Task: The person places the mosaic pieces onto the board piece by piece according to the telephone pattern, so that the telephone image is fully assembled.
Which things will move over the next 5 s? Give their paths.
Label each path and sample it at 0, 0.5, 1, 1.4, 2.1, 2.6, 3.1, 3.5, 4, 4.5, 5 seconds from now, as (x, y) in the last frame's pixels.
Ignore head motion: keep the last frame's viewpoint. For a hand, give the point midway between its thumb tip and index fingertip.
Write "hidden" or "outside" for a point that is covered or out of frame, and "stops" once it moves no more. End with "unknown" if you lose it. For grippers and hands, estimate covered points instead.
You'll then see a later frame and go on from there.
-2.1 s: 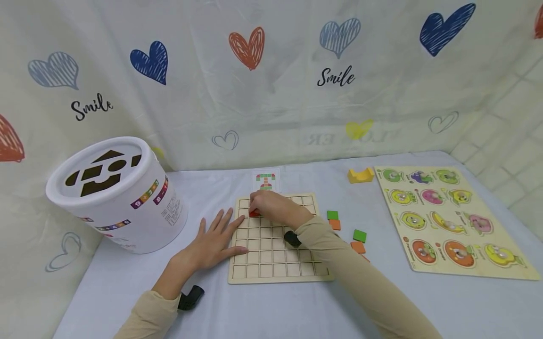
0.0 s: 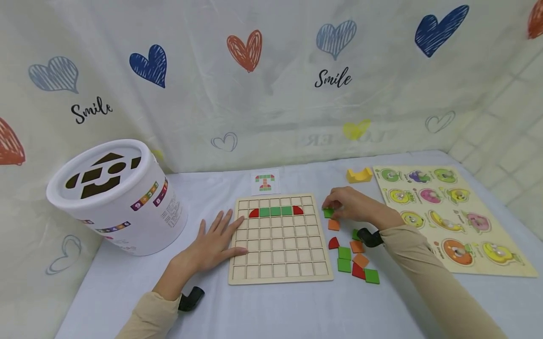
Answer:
green square tile: (328, 213) (330, 211) (330, 212) (317, 208) (299, 220) stops
right hand: (334, 216) (336, 215) (337, 215) (324, 211) (304, 220) (305, 219) (304, 219) (303, 219) (303, 220) (313, 223) (344, 234)

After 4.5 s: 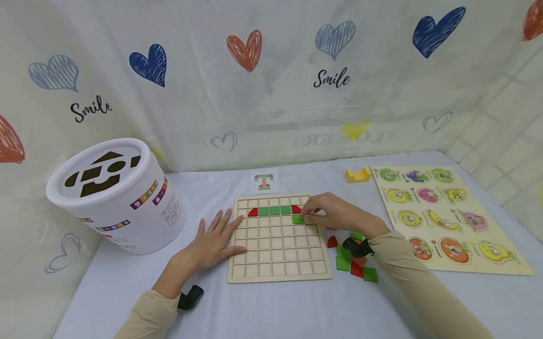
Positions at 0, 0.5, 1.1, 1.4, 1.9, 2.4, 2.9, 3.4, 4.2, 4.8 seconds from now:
green square tile: (357, 235) (357, 235) (359, 229) (357, 229) (353, 228) (316, 217) (271, 219) (255, 221) stops
right hand: (312, 222) (342, 232) (360, 233) (361, 233) (358, 231) (323, 220) (276, 221) (260, 219) stops

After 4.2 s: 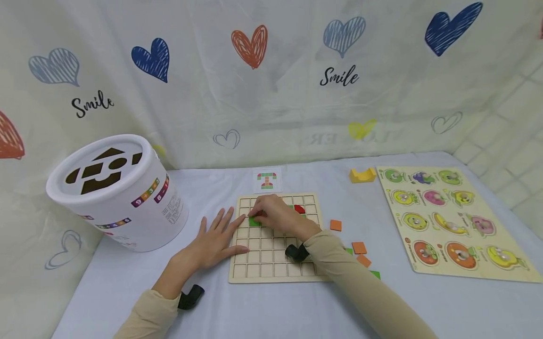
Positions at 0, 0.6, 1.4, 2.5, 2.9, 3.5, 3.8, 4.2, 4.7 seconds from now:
orange square tile: (335, 225) (335, 225) hidden (336, 226) (336, 225) (335, 226) (329, 218) (289, 211) (278, 219)
right hand: (258, 220) (259, 221) (291, 219) (341, 227) (341, 227) (342, 229) (333, 221) (295, 212) (282, 218)

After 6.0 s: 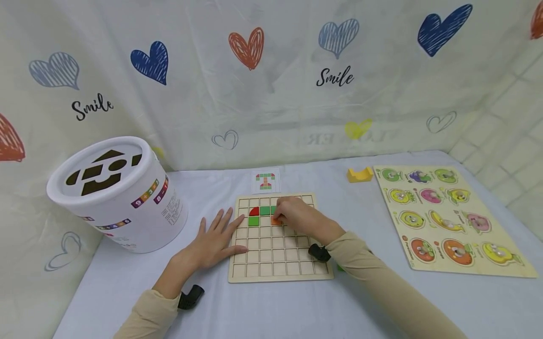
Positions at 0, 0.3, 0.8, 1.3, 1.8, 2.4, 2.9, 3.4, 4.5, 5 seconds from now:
orange square tile: (356, 246) (356, 246) (356, 246) (356, 246) (357, 244) (357, 243) (343, 222) (294, 217) (277, 231) (277, 231)
right hand: (282, 221) (284, 225) (321, 232) (361, 246) (358, 248) (361, 248) (347, 228) (300, 221) (280, 232) (281, 232)

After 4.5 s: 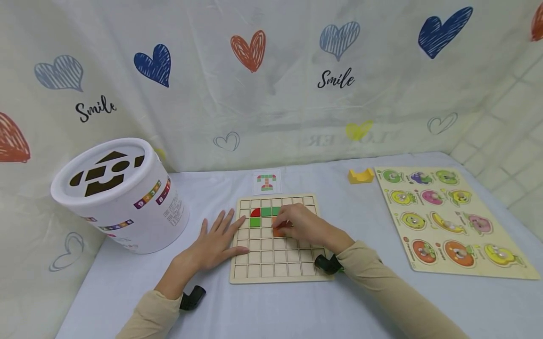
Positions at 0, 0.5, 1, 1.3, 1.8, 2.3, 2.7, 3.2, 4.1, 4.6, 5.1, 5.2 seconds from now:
orange square tile: (362, 261) (362, 261) (362, 261) (362, 261) (362, 261) (362, 261) (362, 261) (362, 260) (364, 257) (362, 245) (310, 227) (300, 229)
right hand: (282, 233) (282, 233) (286, 234) (284, 236) (283, 237) (300, 235) (342, 243) (365, 265) (369, 263) (365, 249) (315, 231) (305, 233)

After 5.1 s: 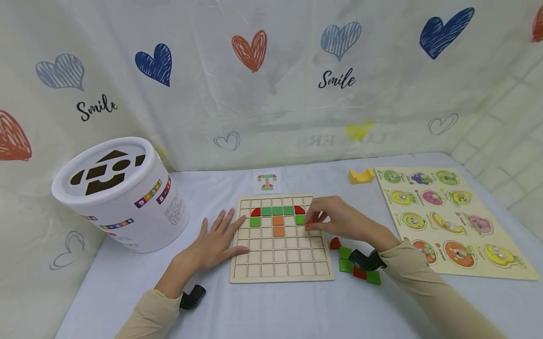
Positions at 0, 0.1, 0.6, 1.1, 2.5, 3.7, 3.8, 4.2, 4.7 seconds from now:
orange square tile: (311, 227) (300, 229) (282, 240) stops
right hand: (315, 231) (305, 233) (286, 241) (284, 245) (286, 246) (343, 250) (342, 250) (343, 250) (343, 245)

